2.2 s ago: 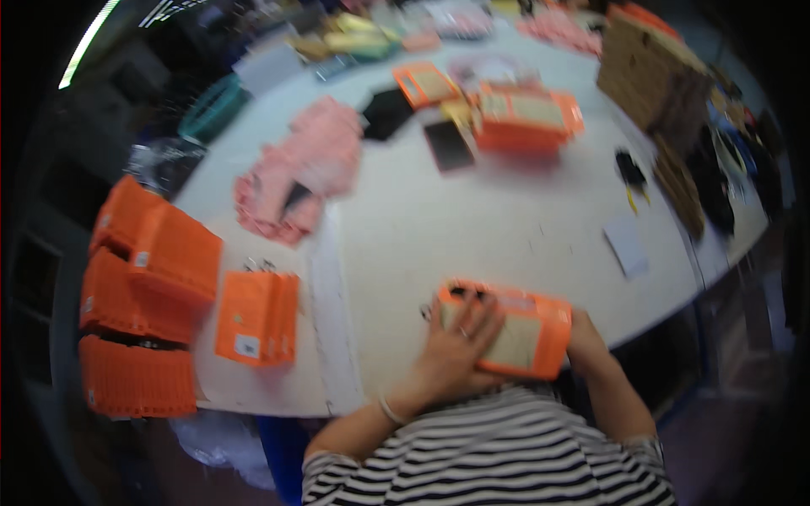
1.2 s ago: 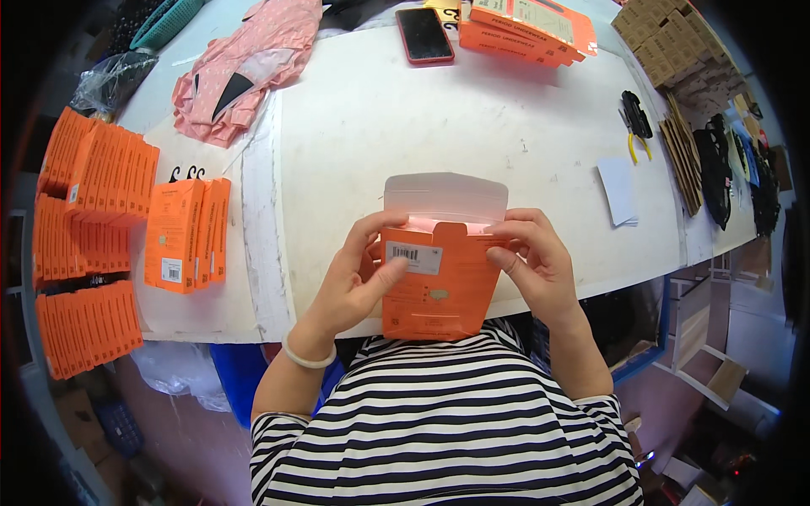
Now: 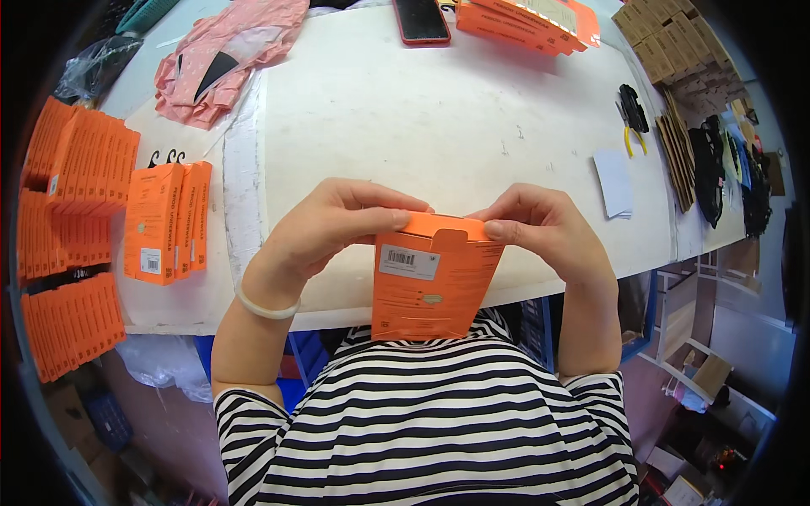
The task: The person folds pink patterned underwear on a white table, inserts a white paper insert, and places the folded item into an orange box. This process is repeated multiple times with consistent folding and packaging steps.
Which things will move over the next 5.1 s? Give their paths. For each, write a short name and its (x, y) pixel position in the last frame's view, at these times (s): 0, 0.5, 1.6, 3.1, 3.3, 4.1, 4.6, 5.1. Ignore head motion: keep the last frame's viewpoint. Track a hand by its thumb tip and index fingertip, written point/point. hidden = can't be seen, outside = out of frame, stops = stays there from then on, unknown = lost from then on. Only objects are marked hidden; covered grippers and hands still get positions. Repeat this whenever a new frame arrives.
orange underwear box: (433, 276) (432, 279) (424, 278) (401, 191) (393, 185) (344, 179) (320, 186) (144, 226)
left hand: (406, 216)/(422, 207) (403, 276)/(415, 221) (429, 247)/(412, 217) (363, 224)/(333, 184) (372, 210)/(348, 182) (384, 224)/(346, 160) (351, 227)/(309, 167) (171, 232)/(131, 216)
right hand: (487, 227)/(487, 226) (485, 254)/(481, 230) (445, 234)/(434, 214) (494, 207)/(484, 204) (462, 217)/(452, 205) (685, 296)/(598, 198) unknown

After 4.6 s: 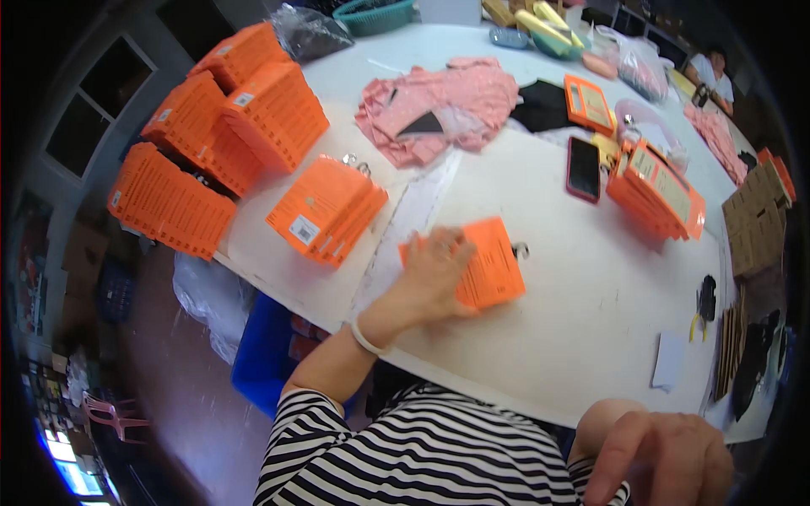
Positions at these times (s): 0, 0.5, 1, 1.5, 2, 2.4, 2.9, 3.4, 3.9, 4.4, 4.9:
orange underwear box: (468, 267) (310, 199) stops
pink patterned underwear: (440, 108) (440, 108) (440, 108) (451, 101) (497, 129) (549, 308) (543, 315) (565, 313) (595, 286) (622, 326) (621, 341)
left hand: (471, 309)/(469, 248) (329, 221)/(302, 183) (433, 157)/(423, 139) (410, 135)/(411, 134) (497, 188)/(508, 174) (509, 392)/(529, 369) (552, 275)/(577, 271) (508, 243)/(511, 234) (515, 231)/(516, 226) (581, 379)/(572, 370) (542, 399)/(538, 388)

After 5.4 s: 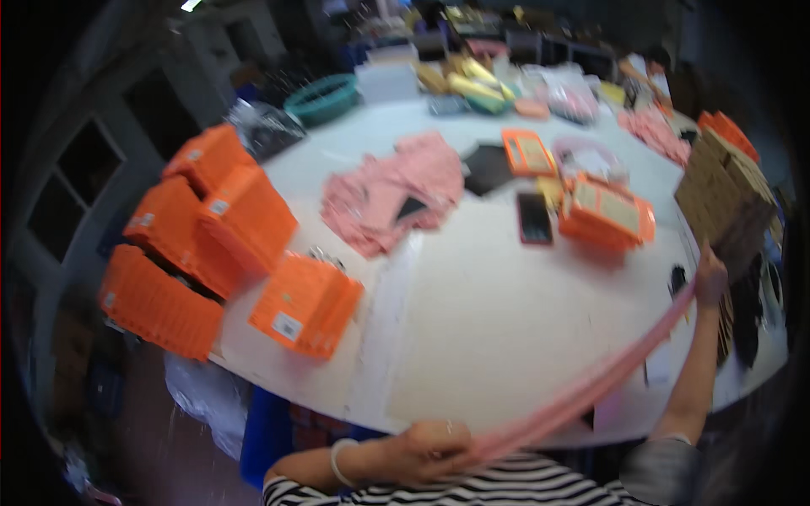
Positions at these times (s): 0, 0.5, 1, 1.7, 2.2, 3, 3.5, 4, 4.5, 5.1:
pink patterned underwear: (595, 386) (540, 430) (488, 377) (483, 375) (488, 374) (536, 345) (523, 349) stops
white paper insert: (658, 363) (658, 363) (658, 363) (658, 363) (658, 363) (658, 363) (658, 363) (658, 363) (650, 339) (614, 323)
left hand: (473, 459)/(460, 457) (351, 445)/(337, 421) (407, 323)/(403, 309) (396, 348)/(404, 328) (401, 335)/(398, 325) (368, 306)/(352, 304) (415, 262)/(407, 246) (458, 294)/(471, 286) (451, 296)/(467, 283) (470, 292)/(481, 289)
right hand: (706, 253)/(705, 237) (732, 442)/(741, 426) (569, 340)/(576, 336) (570, 349)/(568, 340) (561, 347)/(564, 341) (673, 300)/(683, 290) (659, 280)/(662, 261) (597, 296)/(602, 290) (640, 364)/(644, 366) (620, 322)/(616, 305)

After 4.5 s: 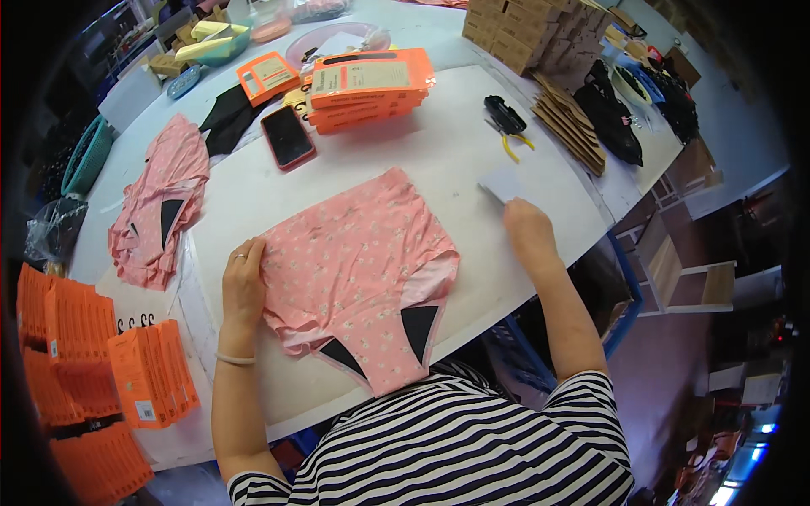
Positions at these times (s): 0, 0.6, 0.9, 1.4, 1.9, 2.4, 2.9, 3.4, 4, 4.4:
pink patterned underwear: (361, 272) (359, 270) (359, 275) (362, 277) (360, 289) (358, 287) (344, 264) (351, 265) (353, 303) (356, 297)
white paper insert: (501, 187) (424, 199) (311, 245) (310, 260) (310, 260) (329, 259) (325, 236) (324, 230) (341, 284) hidden
left hand: (254, 262)/(261, 240) (270, 246)/(279, 235) (285, 235)/(279, 226) (276, 234)/(278, 234) (318, 282)/(293, 258) (338, 271)/(325, 247) (324, 243)/(317, 229) (323, 241)/(316, 228) (347, 320)/(336, 285) (340, 322)/(345, 291)
right hand: (508, 214)/(514, 214) (446, 188)/(428, 171) (360, 252)/(339, 240) (389, 186)/(376, 168) (419, 203)/(410, 199) (425, 363)/(425, 329) (413, 339)/(413, 327) (424, 347)/(422, 331) (406, 292)/(397, 278) (358, 257)/(360, 247)

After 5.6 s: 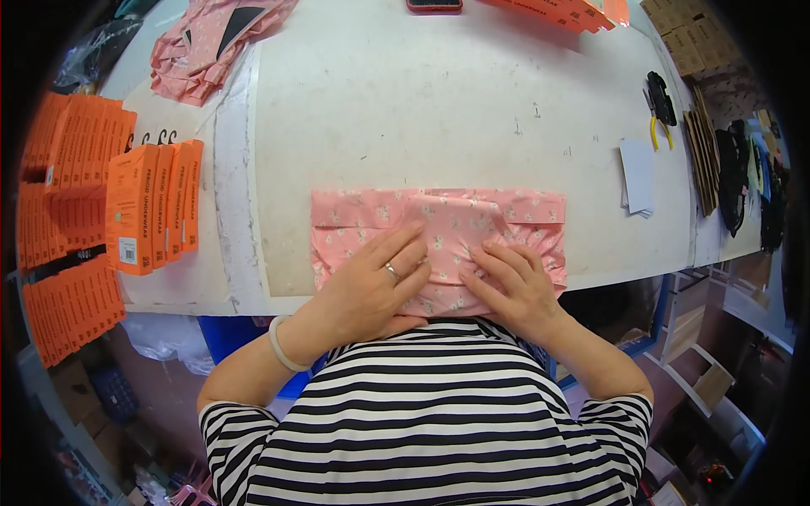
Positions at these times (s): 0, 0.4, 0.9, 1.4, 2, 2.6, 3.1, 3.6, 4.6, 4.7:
pink patterned underwear: (439, 248) (437, 226) (430, 224) (462, 218) (455, 219) (440, 231) (433, 232) (434, 229) (450, 227) (461, 227)
left hand: (415, 316)/(432, 267) (395, 256)/(414, 229) (344, 223)/(370, 197) (433, 237)/(451, 217) (434, 233)/(448, 218) (365, 238)/(382, 203) (343, 218)/(350, 212) (344, 221)/(328, 206) (366, 218)/(370, 239) (388, 211)/(390, 236)
right hand: (481, 301)/(471, 273) (482, 238)/(481, 224) (469, 220)/(487, 213) (559, 219)/(552, 199) (483, 238)/(482, 228) (433, 234)/(452, 234) (428, 223)/(458, 230) (422, 217)/(455, 223) (409, 218)/(442, 216) (412, 216)/(443, 216)

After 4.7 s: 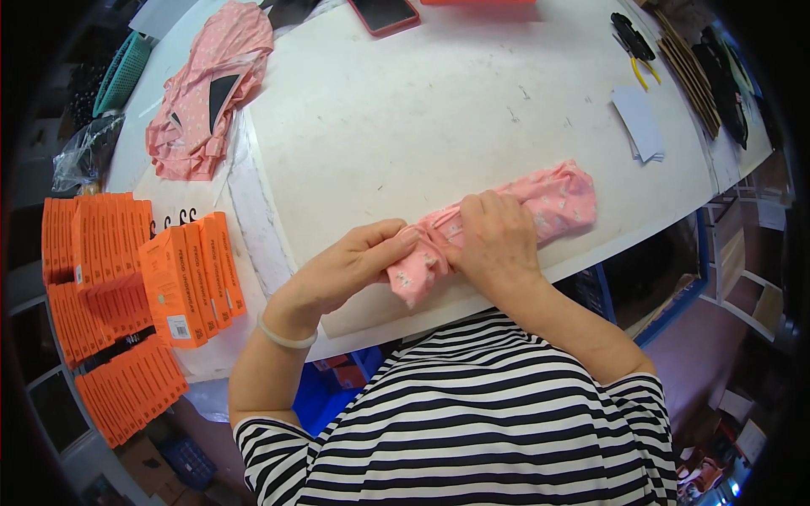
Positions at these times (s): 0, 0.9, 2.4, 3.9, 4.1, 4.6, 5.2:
pink patterned underwear: (489, 229) (518, 216) (484, 227) (459, 237) (457, 237) (466, 236) (472, 231)
left hand: (416, 234)/(425, 256) (500, 249)/(479, 213) (443, 237)/(461, 221) (364, 270)/(365, 247) (377, 274)/(375, 248) (377, 255)/(362, 245) (394, 248)/(387, 270)
right hand: (440, 231)/(469, 223) (489, 229)/(483, 187) (548, 192)/(555, 178) (456, 228)/(480, 224) (454, 227)/(480, 223) (440, 230)/(473, 218) (436, 229)/(468, 218)

